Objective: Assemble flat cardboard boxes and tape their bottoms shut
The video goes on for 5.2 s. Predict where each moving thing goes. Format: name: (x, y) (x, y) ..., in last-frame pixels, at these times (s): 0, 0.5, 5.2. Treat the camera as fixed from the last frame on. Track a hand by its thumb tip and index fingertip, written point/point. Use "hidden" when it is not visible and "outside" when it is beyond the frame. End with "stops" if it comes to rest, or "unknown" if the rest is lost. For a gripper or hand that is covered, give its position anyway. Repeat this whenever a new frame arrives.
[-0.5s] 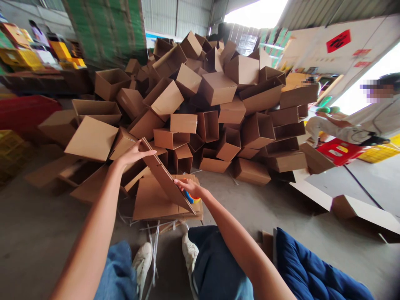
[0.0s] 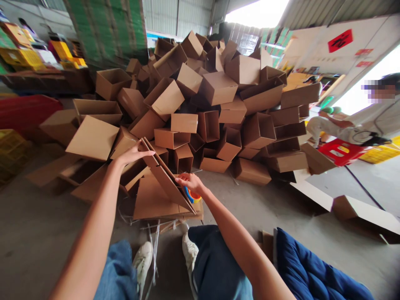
brown cardboard box: (166, 176) (167, 178) (160, 195)
right hand: (174, 179)/(178, 182) (190, 173)/(191, 175) (171, 185)/(185, 178)

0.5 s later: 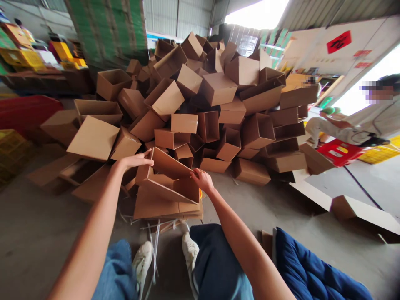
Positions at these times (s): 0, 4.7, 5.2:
brown cardboard box: (168, 178) (161, 194) (160, 197)
right hand: (191, 173)/(191, 174) (171, 185)/(185, 178) (160, 197)/(169, 187)

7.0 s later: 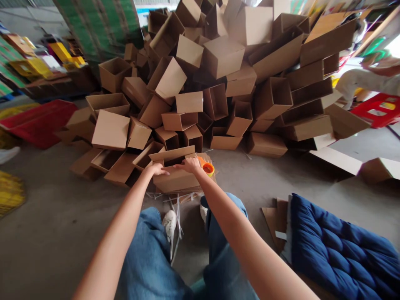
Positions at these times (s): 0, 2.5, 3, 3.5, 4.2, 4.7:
left hand: (170, 175)/(163, 174) (169, 173)/(162, 171) (169, 172)/(163, 170) (154, 167)/(150, 171) (159, 167)/(154, 167) (160, 168)/(154, 168)
right hand: (174, 166)/(184, 166) (179, 172)/(171, 154) (182, 168)/(173, 162) (180, 168)/(173, 163) (179, 167)/(172, 163) (175, 171)/(173, 162)

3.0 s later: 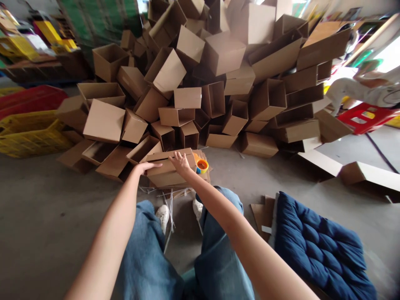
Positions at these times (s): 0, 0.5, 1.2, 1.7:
left hand: (164, 166)/(157, 165) (149, 161)/(145, 166) (154, 162)/(148, 161) (155, 162)/(149, 162)

